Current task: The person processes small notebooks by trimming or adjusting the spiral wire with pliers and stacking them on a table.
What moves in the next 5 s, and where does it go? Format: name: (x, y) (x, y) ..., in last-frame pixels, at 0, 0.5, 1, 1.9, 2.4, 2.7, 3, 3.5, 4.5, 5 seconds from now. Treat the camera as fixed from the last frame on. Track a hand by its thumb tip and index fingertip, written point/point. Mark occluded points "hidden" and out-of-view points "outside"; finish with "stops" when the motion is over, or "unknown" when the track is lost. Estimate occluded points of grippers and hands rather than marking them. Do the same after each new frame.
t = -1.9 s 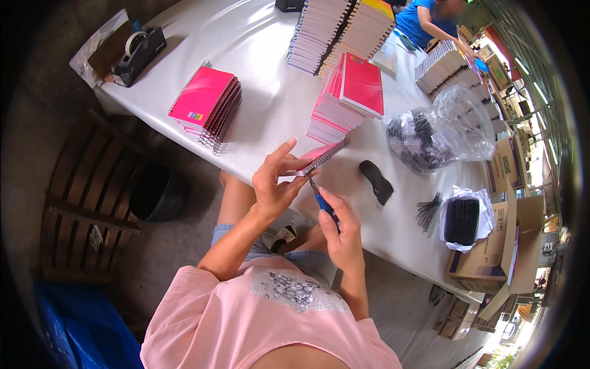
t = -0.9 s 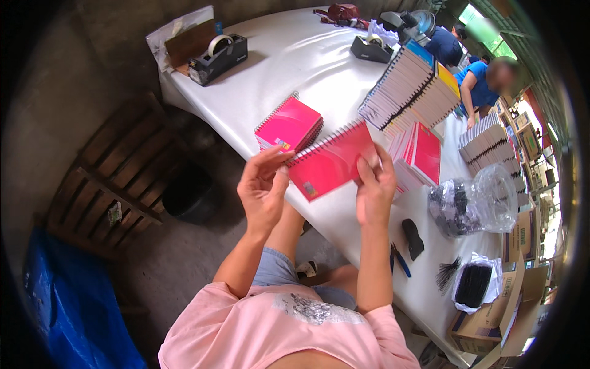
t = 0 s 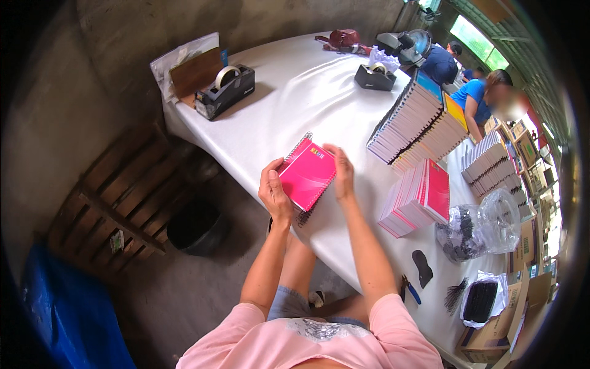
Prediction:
small pink notebook: (438, 191) (438, 191) (434, 189) (380, 261) (380, 255) (381, 260) (380, 258) (382, 258) (382, 254) (383, 253)
left hand: (273, 170)/(282, 159) (275, 167)/(284, 158) (233, 201)/(219, 179) (391, 274)/(383, 250) (391, 267)/(382, 247) (390, 270)/(384, 250) (395, 273)/(387, 250) (396, 277)/(391, 260) (400, 274)/(399, 248) (398, 274)/(399, 248)
right hand: (342, 149)/(330, 144) (335, 148)/(324, 147) (445, 197)/(455, 197) (453, 271)/(469, 270) (462, 278)/(471, 268) (461, 270)/(467, 262) (428, 281)/(429, 273) (411, 282)/(414, 272) (409, 273)/(404, 265) (412, 273)/(410, 266)

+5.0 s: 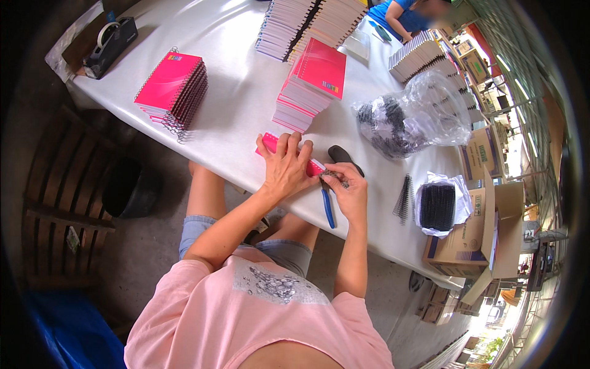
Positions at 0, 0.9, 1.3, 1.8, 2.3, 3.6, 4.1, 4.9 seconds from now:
blue-handled pliers: (327, 205) (327, 205) (327, 205) (327, 205) (327, 205) (327, 205) (314, 185) (321, 190)
black rubber pad: (345, 160) (345, 161) (322, 175) (325, 181) (314, 181) (376, 174) stops
small pink notebook: (293, 155) (303, 166) (289, 171) (287, 174) (282, 168) (281, 153) (286, 146) (278, 135)
black spiral wire coil: (337, 179) (324, 179) (313, 188) (312, 193) (297, 179) (296, 145) (301, 141) (284, 120)
left hand: (317, 177)/(307, 145) (318, 184)/(304, 157) (301, 190)/(287, 163) (299, 189)/(283, 163) (292, 180)/(274, 142) (271, 143)/(256, 120) (284, 152)/(260, 119) (256, 132)/(231, 112)
right hand: (330, 172)/(327, 164) (352, 176)/(354, 159) (324, 183)/(318, 176) (319, 174)/(313, 161) (310, 170)/(303, 157) (349, 196)/(374, 181) (302, 196)/(313, 173) (314, 198)/(323, 178)

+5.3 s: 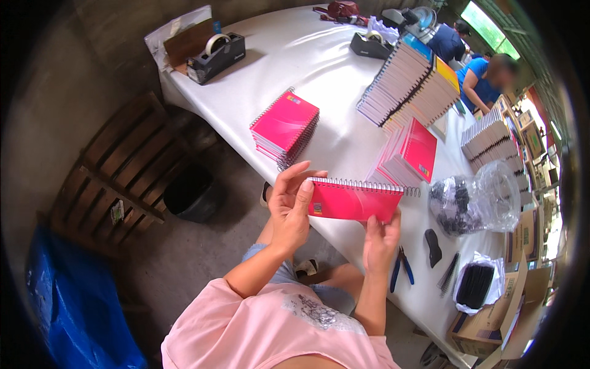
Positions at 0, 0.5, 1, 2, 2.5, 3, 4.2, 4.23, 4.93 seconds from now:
black rubber pad: (432, 247) (432, 247) (432, 247) (432, 247) (432, 247) (432, 247) (431, 242) (433, 242) (398, 249)
small pink notebook: (355, 200) (289, 120) (290, 120) (285, 118) stops
small pink notebook: (419, 149) (419, 149) (419, 149) (390, 213) (358, 220) (358, 216) (366, 221) stops
black spiral wire coil: (363, 185) (277, 103) (280, 100) hidden hidden hidden hidden hidden hidden
black spiral wire coil: hidden hidden hidden hidden (458, 262) hidden (389, 257) (390, 257) (384, 254)
left hand: (306, 182)/(304, 162) (254, 126)/(257, 117) (249, 120)/(263, 112) (379, 202)/(389, 196) (370, 242)/(366, 219) (374, 240)/(371, 222) (377, 248)/(371, 219) (377, 248)/(371, 220) (373, 248)/(367, 221)
right hand: (370, 215)/(384, 195) (310, 109)/(316, 100) (322, 100)/(314, 99) (417, 241)/(428, 231) (457, 266)/(461, 265) (415, 252)/(417, 242) (431, 254)/(436, 242) (432, 254)/(438, 241) (394, 241)/(393, 231)

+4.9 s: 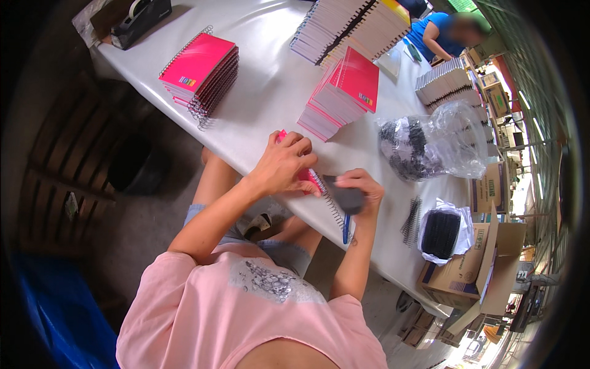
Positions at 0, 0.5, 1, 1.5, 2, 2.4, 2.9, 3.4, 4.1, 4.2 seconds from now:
blue-handled pliers: (347, 226) (347, 226) (347, 226) (347, 226) (356, 208) (320, 187) (310, 186) (366, 221) stops
black rubber pad: (344, 195) (335, 187) (308, 180) (340, 156) (379, 178) stops
small pink notebook: (302, 169) (305, 176) (298, 171) (305, 175) (306, 164) (303, 153) (303, 143) (297, 146) (203, 68) (203, 68)
black spiral wire coil: (329, 201) (321, 187) (321, 199) (312, 175) (322, 161) (320, 148) (316, 139) (299, 124) hidden hidden
left hand: (315, 195)/(304, 165) (311, 189)/(298, 157) (308, 189)/(291, 141) (308, 182)/(289, 142) (302, 159)/(277, 112) (301, 160)/(266, 111) (295, 152)/(261, 111) (232, 127)/(235, 109) (154, 85)/(157, 70) (160, 82)/(164, 69)
right hand: (339, 186)/(336, 175) (337, 178)/(332, 167) (324, 169)/(318, 156) (355, 166)/(354, 155) (346, 214)/(361, 201) (307, 196)/(316, 175) (305, 201)/(303, 179) (321, 181)/(338, 158) (179, 55)/(149, 42) (180, 57)/(156, 41)

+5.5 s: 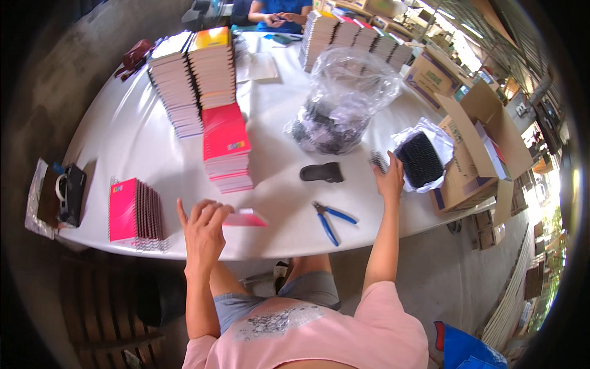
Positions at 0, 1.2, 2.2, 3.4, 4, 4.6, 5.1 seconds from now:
black rubber pad: (321, 173) (321, 173) (321, 173) (278, 209) (264, 207) (264, 213) (237, 218)
small pink notebook: (240, 219) (232, 220) (235, 218) (243, 221) (256, 223) (255, 222) (261, 224)
black spiral wire coil: (379, 162) (270, 212) (285, 233) (278, 231) (277, 226) (265, 224) (264, 224)
left hand: (217, 219)/(225, 210) (257, 223)/(237, 219) (262, 228)/(238, 219) (258, 230)/(235, 217) (266, 232)/(238, 215) (261, 230)/(224, 199) (264, 231)/(224, 198)
right hand: (370, 166)/(383, 152) (276, 213)/(270, 206) (282, 214)/(270, 202) (271, 213)/(258, 209) (281, 205)/(268, 200) (265, 214)/(253, 207) (253, 207)/(239, 202)

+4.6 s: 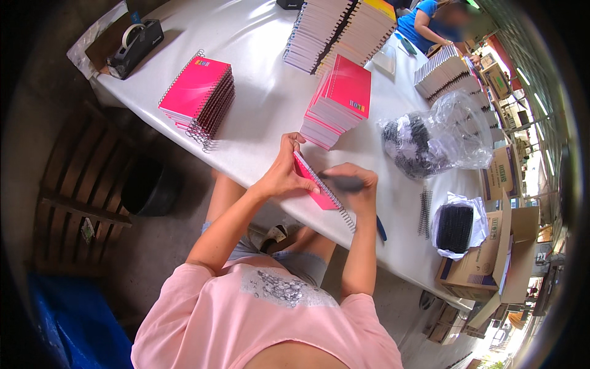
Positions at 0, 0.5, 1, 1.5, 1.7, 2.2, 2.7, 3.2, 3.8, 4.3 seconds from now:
blue-handled pliers: (380, 226) (380, 226) (380, 226) (339, 204) (330, 193) (332, 200) (319, 215) (362, 216) (348, 219) (348, 219)
black rubber pad: (342, 182) (316, 169) (386, 186) stops
small pink notebook: (313, 183) (316, 187) (317, 178) (312, 172) (311, 167) (305, 169) (311, 165) (291, 150) (201, 75) (195, 84)
black spiral wire coil: (327, 191) (325, 190) (327, 168) (328, 166) (329, 162) (323, 167) (325, 164) (296, 131) (178, 59) (179, 74)
left hand: (319, 193)/(301, 143) (317, 196)/(302, 142) (306, 167)/(296, 139) (306, 168)/(277, 132) (304, 170)/(277, 133) (308, 175)/(273, 136) (304, 177)/(296, 164) (254, 146)/(217, 120) (162, 101)/(145, 91) (159, 108)/(144, 98)
right hand: (331, 182)/(327, 169) (325, 168)/(318, 155) (380, 214)/(399, 198) (332, 212)/(338, 192) (320, 204)/(325, 183) (323, 206)/(328, 186) (328, 214)/(316, 197) (348, 212)/(358, 196) (226, 61)/(233, 48) (353, 75)/(385, 67)

